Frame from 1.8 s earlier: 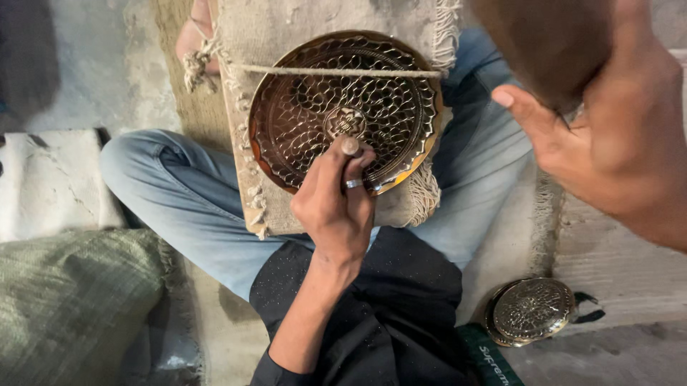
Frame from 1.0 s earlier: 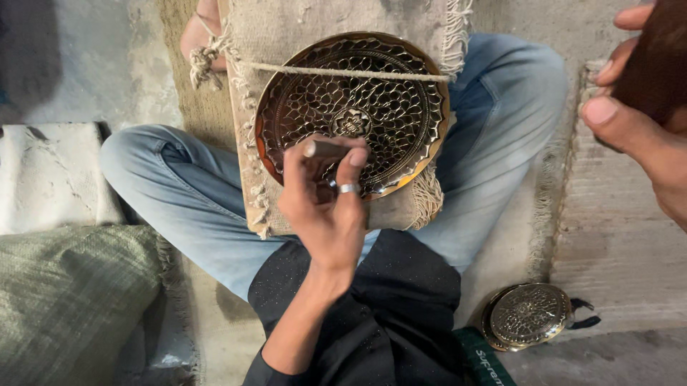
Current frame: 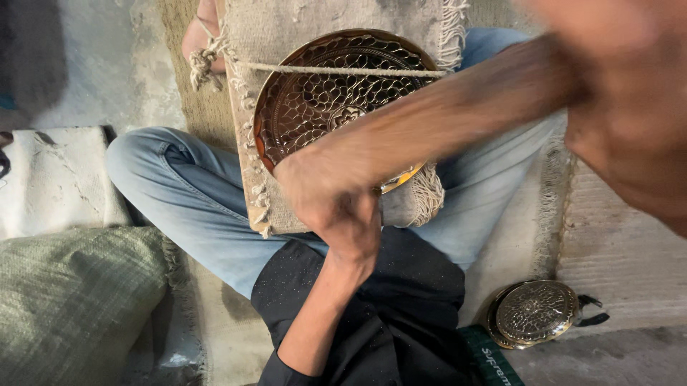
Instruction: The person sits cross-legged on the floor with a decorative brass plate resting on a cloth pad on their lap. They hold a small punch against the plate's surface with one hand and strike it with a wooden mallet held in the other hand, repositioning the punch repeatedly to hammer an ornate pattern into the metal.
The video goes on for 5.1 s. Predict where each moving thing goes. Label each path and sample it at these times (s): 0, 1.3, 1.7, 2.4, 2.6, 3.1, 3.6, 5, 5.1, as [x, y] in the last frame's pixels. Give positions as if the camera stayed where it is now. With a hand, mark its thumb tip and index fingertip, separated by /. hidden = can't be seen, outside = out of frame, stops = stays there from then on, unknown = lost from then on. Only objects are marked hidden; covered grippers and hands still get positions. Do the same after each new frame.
wooden mallet stick: [451, 118] [432, 111] [450, 97] [443, 99] [445, 98] [432, 100] [449, 76] [462, 99] [448, 99]
left hand: [360, 168]/[349, 156] [345, 158]/[345, 150] [344, 162]/[344, 150] [343, 158]/[338, 144] [343, 157]/[340, 149] [341, 158]/[340, 137] [343, 163]/[341, 137] [344, 159]/[344, 142] [345, 155]/[346, 139]
right hand: [570, 53]/[520, 17] [535, 81]/[495, 29] [535, 88]/[495, 29] [519, 71]/[488, 14] [522, 79]/[493, 19] [532, 97]/[505, 53] [522, 70]/[494, 17] [558, 82]/[521, 38] [558, 88]/[522, 42]

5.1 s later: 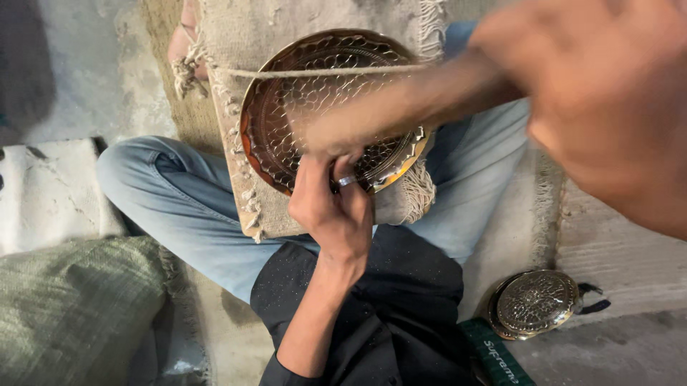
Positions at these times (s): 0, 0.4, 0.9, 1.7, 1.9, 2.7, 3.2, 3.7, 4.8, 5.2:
small metal punch: hidden hidden [333, 150] hidden hidden [319, 155] [322, 160] hidden hidden [325, 151]
wooden mallet stick: [435, 94] [449, 83] [517, 30] [449, 97] [446, 99] [629, 33] [486, 66] [441, 87] [443, 91] [444, 59]
left hand: [337, 155]/[336, 140] [339, 154]/[342, 142] [339, 152]/[334, 141] [338, 156]/[334, 149] [337, 157]/[335, 150] [328, 156]/[317, 142] [332, 155]/[330, 144] stops
right hand: [543, 78]/[505, 34] [545, 80]/[527, 48] [539, 79]/[515, 41] [538, 82]/[498, 43] [525, 77]/[491, 32] [542, 128]/[552, 52] [563, 126]/[559, 62] [531, 98]/[488, 35] [524, 56]/[472, 1] [535, 73]/[478, 19]

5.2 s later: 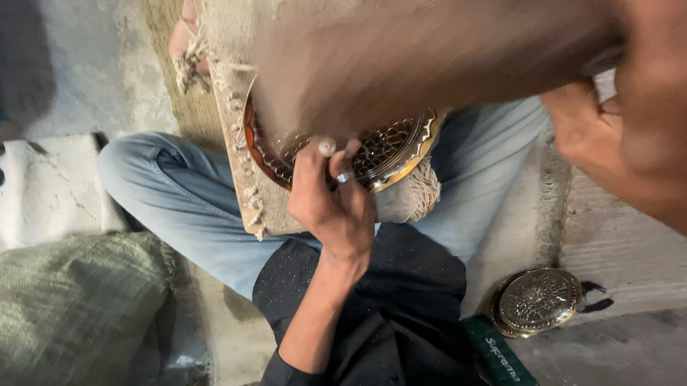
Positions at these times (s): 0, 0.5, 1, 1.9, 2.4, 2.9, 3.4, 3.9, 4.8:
small metal punch: [327, 147] [331, 147] [327, 149] [230, 180] [160, 202] [330, 166] [414, 118] [422, 125] [419, 125]
wooden mallet stick: [451, 54] [453, 48] [455, 79] [456, 89] [635, 55] [614, 201] [542, 171] [578, 88] [554, 99]
left hand: [331, 152]/[331, 144] [333, 144]/[336, 139] [333, 148]/[335, 143] [330, 151]/[332, 140] [176, 185]/[152, 189] [346, 175]/[337, 153] [412, 146]/[414, 117] [385, 157]/[416, 119] [376, 158]/[410, 119]
right hand: [544, 68]/[486, 12] [560, 68]/[503, 17] [565, 68]/[503, 8] [545, 73]/[496, 17] [551, 122]/[590, 72] [521, 194]/[548, 184] [484, 192]/[497, 178] [588, 115]/[639, 50] [599, 118]/[609, 63]

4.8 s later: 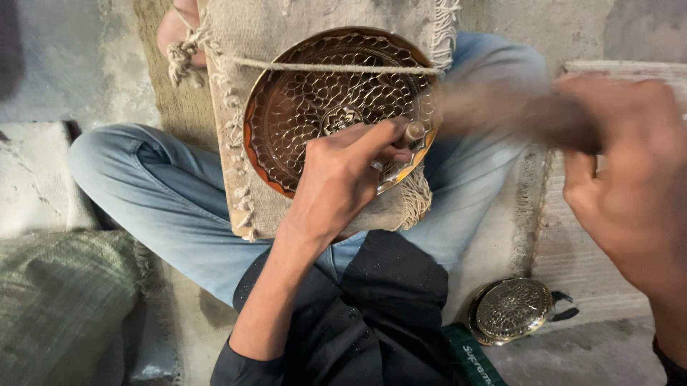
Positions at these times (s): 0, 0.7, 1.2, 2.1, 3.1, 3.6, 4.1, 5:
small metal punch: [411, 134] [402, 142] [410, 140] [408, 137] [396, 146] [399, 142] [392, 147] [381, 152]
wooden mallet stick: [537, 118] [638, 95] [579, 91] [520, 111] [619, 96] [500, 120] [490, 125] [564, 120]
left hand: [366, 164]/[404, 128] [360, 178]/[397, 138] [362, 169]/[397, 135] [359, 169]/[398, 132] [351, 182]/[389, 139] [354, 178]/[389, 138] [352, 175]/[387, 142] [353, 171]/[386, 141]
right hand: [576, 139]/[588, 88] [562, 144]/[620, 85] [553, 127]/[607, 65] [553, 139]/[554, 94] [538, 145]/[592, 91] [531, 137]/[547, 85] [528, 139]/[533, 91] [521, 163]/[549, 124]

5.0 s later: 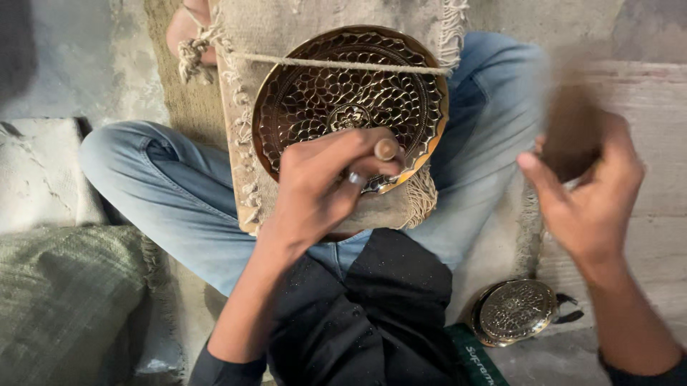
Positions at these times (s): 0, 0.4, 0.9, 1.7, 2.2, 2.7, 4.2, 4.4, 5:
small metal punch: [386, 151] [398, 150] [406, 144] [405, 144] [391, 147] [394, 146] [387, 148] stops
wooden mallet stick: [571, 120] [575, 212] [586, 101] [604, 100] [614, 125] [494, 129] [481, 131] [476, 137] [473, 141]
left hand: [359, 170]/[392, 139] [357, 174]/[387, 148] [352, 179]/[389, 137] [351, 179]/[389, 142] [359, 176]/[382, 149] [346, 183]/[379, 145] stops
right hand: [527, 164]/[556, 125] [468, 197]/[487, 179] [529, 139]/[559, 134] [543, 137]/[550, 130] [548, 145]/[590, 100] [528, 145]/[536, 105] [512, 155]/[538, 102] [520, 156]/[527, 106] [513, 166]/[517, 129]

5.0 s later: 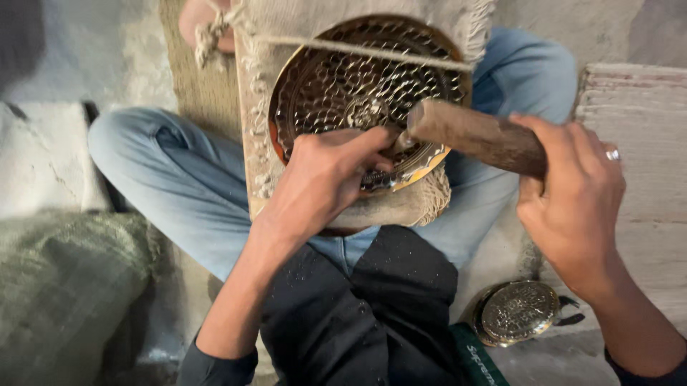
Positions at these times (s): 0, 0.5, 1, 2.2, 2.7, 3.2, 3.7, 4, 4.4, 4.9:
small metal punch: [401, 142] [396, 142] [360, 147] [361, 144] [363, 145] [341, 157] [339, 148] [335, 148] hidden hidden
wooden mallet stick: [485, 139] [559, 112] [504, 106] [489, 78] [476, 108] [625, 68] [453, 91] [452, 100] [437, 109] [434, 119]
left hand: [351, 176]/[388, 141] [345, 174]/[379, 143] [341, 176]/[355, 138] [335, 180]/[354, 135] [334, 183]/[353, 139] [335, 168]/[337, 148] [327, 174]/[328, 144] [331, 163]/[334, 143] [331, 166]/[337, 144] [330, 169]/[340, 147]
right hand: [524, 167]/[532, 129] [501, 177]/[543, 132] [522, 145]/[558, 71] [532, 143]/[506, 79] [531, 152]/[505, 82] [544, 131]/[589, 47] [553, 103]/[506, 47] [542, 121]/[479, 50] [525, 129]/[472, 47] [510, 120]/[485, 68]

